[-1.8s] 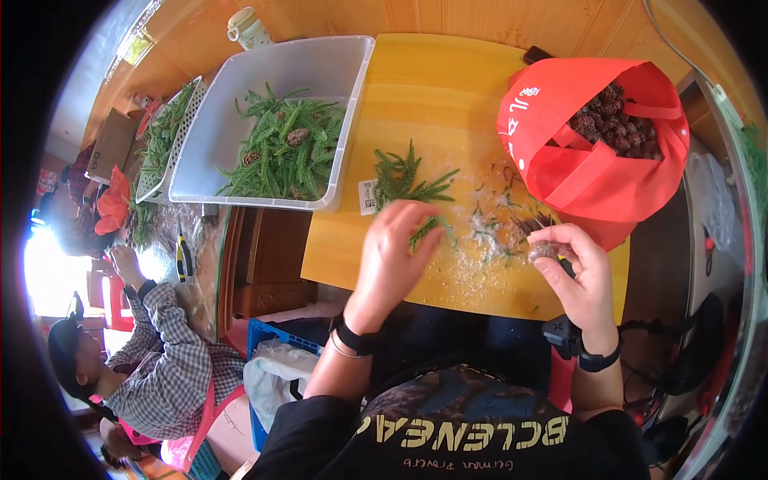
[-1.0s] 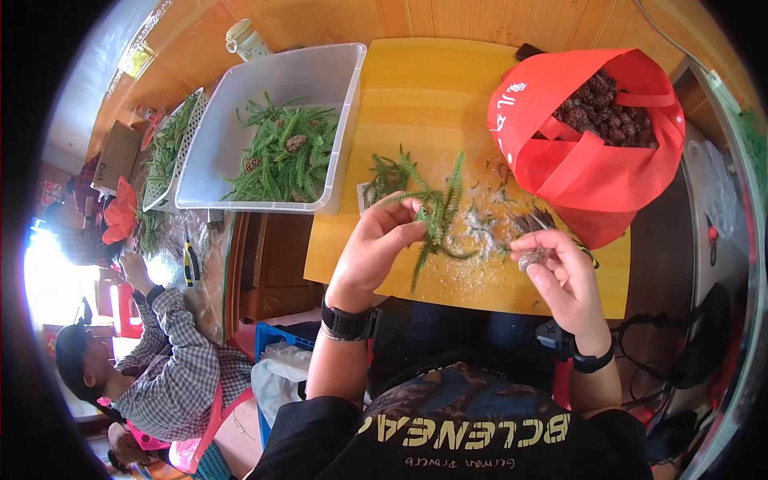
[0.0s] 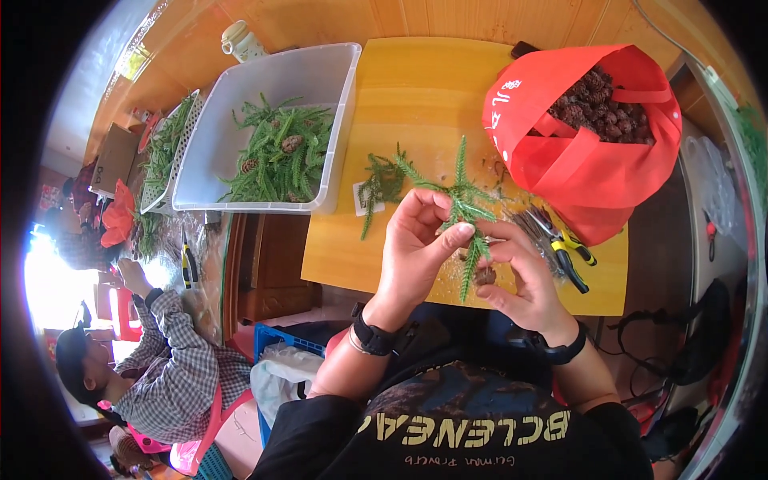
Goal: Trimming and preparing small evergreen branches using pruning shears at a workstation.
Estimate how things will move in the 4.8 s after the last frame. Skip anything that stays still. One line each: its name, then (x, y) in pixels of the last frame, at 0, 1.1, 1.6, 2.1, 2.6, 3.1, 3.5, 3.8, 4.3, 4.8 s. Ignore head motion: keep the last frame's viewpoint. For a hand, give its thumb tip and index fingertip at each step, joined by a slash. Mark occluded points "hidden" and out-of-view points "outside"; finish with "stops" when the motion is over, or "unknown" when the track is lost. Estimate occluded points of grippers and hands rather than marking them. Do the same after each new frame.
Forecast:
green evergreen sprig: (462, 210) (489, 249) (504, 260) (521, 245) (521, 240) (507, 227) (524, 222) (539, 225) (546, 221) (546, 219)
small wired pine cone: (485, 276) (524, 285) (539, 284) (560, 271) (568, 263) (563, 236) (538, 267) (545, 253) (554, 239) (554, 233)
left hand: (463, 228)/(450, 205) (483, 275)/(465, 178) (493, 273)/(493, 241) (496, 225)/(500, 222) (498, 224)/(500, 215) (488, 220)/(484, 209) (497, 219)/(490, 207) (519, 234)/(513, 220) (529, 234)/(522, 221) (534, 228)/(528, 216)
right hand: (478, 294)/(484, 263) (530, 276)/(520, 267) (540, 273)/(527, 259) (580, 260)/(554, 261) (592, 246)/(566, 248) (584, 237)/(572, 219) (527, 286)/(535, 254) (536, 268)/(575, 216) (546, 258)/(584, 202) (548, 248)/(569, 191)

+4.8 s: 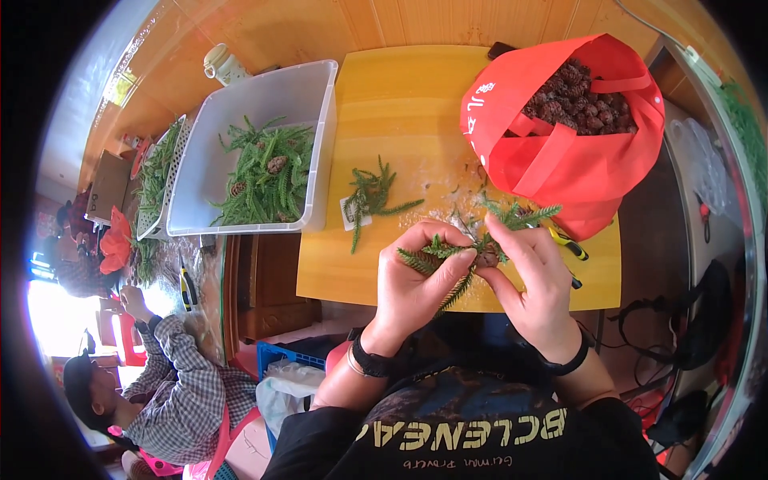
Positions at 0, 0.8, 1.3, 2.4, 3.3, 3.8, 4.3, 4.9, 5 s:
green evergreen sprig: (478, 245) (513, 229) (528, 239) (497, 281) (498, 306) (503, 292) (507, 277) (519, 276) (520, 284)
small wired pine cone: (486, 258) (508, 245) (516, 254) hidden hidden hidden hidden (509, 272) (509, 280)
left hand: (466, 255)/(459, 244) (502, 266)/(490, 245) (509, 269)/(501, 255) (508, 279)/(498, 268) (500, 292)/(506, 286) (487, 273)/(506, 268) (482, 278)/(509, 270) (498, 284)/(491, 259) (497, 292)/(490, 266)
right hand: (486, 271)/(493, 219) (510, 262)/(518, 223) (534, 282)/(545, 235) (509, 260)/(521, 251) (526, 280)/(532, 275) (525, 271)/(524, 254) (530, 276)/(526, 251) (565, 263)/(575, 238) (561, 268)/(573, 240)

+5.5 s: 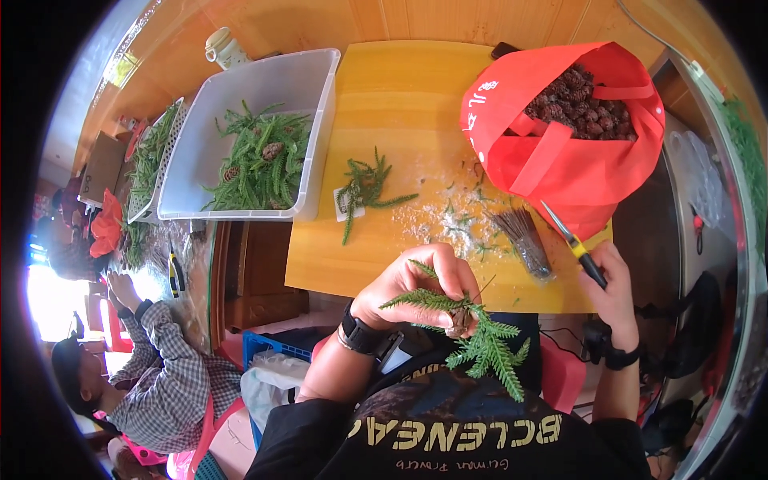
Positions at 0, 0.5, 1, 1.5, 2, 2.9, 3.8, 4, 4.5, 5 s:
green evergreen sprig: (474, 326) (444, 328) (448, 328) (462, 337) (454, 345) (480, 297) (452, 280) (458, 291) (467, 290) (510, 323)
small wired pine cone: (458, 323) (426, 323) (431, 324) (440, 335) (433, 337) hidden (427, 294) (433, 299) (448, 286) hidden
yellow and black needle-nose pliers: (577, 247) (499, 303) (499, 303) (519, 312) (515, 312) (565, 289) (549, 251) (532, 234) (522, 242) (524, 247)
left hand: (448, 326)/(449, 292) (410, 323)/(416, 290) (418, 326)/(422, 296) (426, 329)/(439, 302) (426, 328)/(439, 306) (472, 303)/(476, 286) (432, 285)/(423, 268) (429, 296)/(418, 267) (452, 294)/(440, 267) (496, 328)/(494, 306)
right hand: (582, 279)/(593, 273) (542, 334)/(542, 313) (538, 329)/(549, 314) (538, 336)/(547, 320) (533, 329)/(541, 315) (571, 302)/(593, 302) (558, 285)/(559, 272) (536, 268)/(543, 248) (542, 273)/(549, 255) (524, 326)/(518, 288)

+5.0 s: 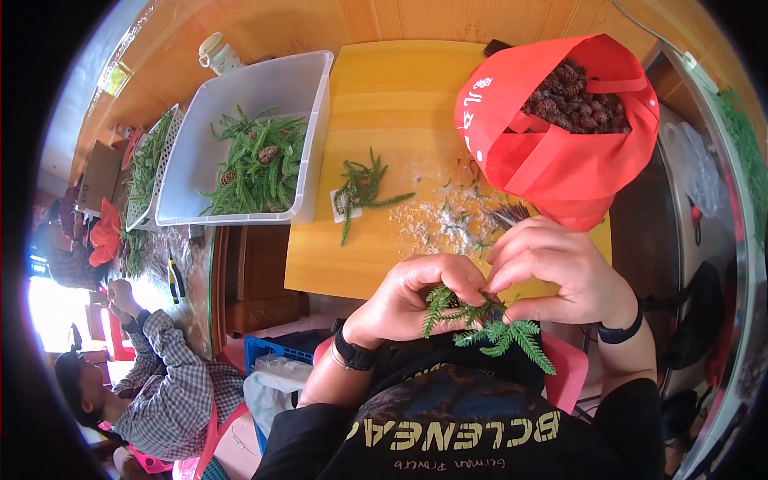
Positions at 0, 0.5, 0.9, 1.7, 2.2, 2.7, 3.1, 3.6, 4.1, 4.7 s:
green evergreen sprig: (490, 323) (436, 301) (437, 333) (457, 330) (465, 356) (475, 327) (471, 358) (484, 324) (480, 350) (471, 358)
left hand: (475, 328)/(473, 306) (445, 298)/(437, 286) (425, 334)/(421, 311) (456, 321)/(458, 314) (451, 354)/(448, 330) (462, 328)/(464, 317) (461, 348)/(457, 327) (467, 324)/(465, 309) (470, 346)/(460, 328) (464, 346)/(452, 323)
right hand: (504, 326)/(497, 286) (460, 287)/(465, 262) (466, 310)/(441, 292) (500, 310)/(500, 291) (501, 326)/(488, 322) (508, 305)/(510, 283) (514, 318)/(506, 320) (514, 309)/(521, 293) (512, 321)/(525, 311) (513, 319)/(512, 313)

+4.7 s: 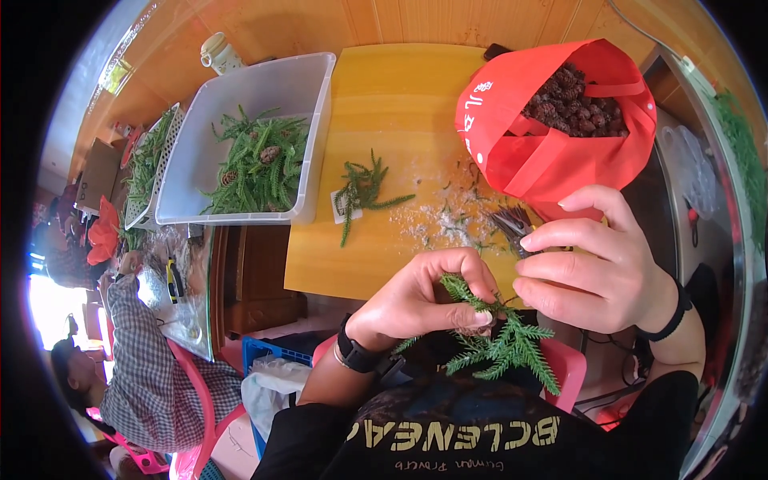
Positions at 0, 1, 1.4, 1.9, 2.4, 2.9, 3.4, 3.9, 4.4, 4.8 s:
green evergreen sprig: (498, 332) (502, 308) (492, 271) (523, 265) (531, 286) (532, 403) (505, 467) (518, 369) (529, 260) (508, 230)
small wired pine cone: (475, 328) (477, 303) hidden hidden hidden hidden hidden (504, 366) (515, 258) (496, 228)
yellow and black needle-nose pliers: (520, 232) (520, 232) (520, 232) (520, 232) (520, 232) (559, 294) (562, 324) (563, 321) (554, 237) (534, 215)
left hand: (489, 323)/(478, 301) (491, 296)/(480, 274) (478, 277)/(488, 269) (506, 274)/(520, 265) (517, 322)/(535, 315) (511, 399)/(507, 390) (505, 454)/(493, 440) (519, 344)/(523, 334) (527, 237)/(530, 233) (508, 207)/(511, 207)
right hand: (536, 294)/(537, 287) (540, 268)/(536, 263) (528, 254)/(536, 240) (556, 265)/(565, 242) (564, 305)/(575, 297) (573, 310)/(585, 282) (566, 348)/(578, 332) (575, 351)/(556, 339) (565, 265)/(548, 255) (544, 237)/(529, 232)

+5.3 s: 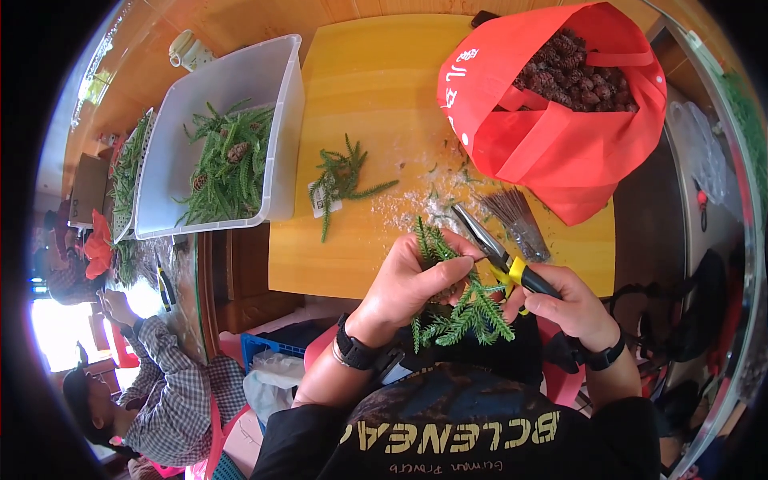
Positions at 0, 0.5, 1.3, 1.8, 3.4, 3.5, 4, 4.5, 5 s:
green evergreen sprig: (474, 292) (477, 279) (451, 264) (399, 295) (398, 353) (395, 349) (365, 348) (361, 347) (343, 352)
small wired pine cone: (455, 291) (459, 279) hidden hidden (384, 355) (380, 350) (349, 350) (343, 351) hidden
yellow and black needle-nose pliers: (511, 265) (519, 257) (514, 241) (488, 295) (496, 336) (493, 334) (479, 340) (475, 341) (469, 341)
right hand: (523, 301)/(505, 297) (532, 290)/(520, 290) (522, 278)/(511, 257) (490, 337)/(495, 321) (500, 371)/(532, 371) (497, 368)/(528, 370) (485, 372)/(508, 371) (478, 375)/(513, 371) (479, 377)/(484, 366)

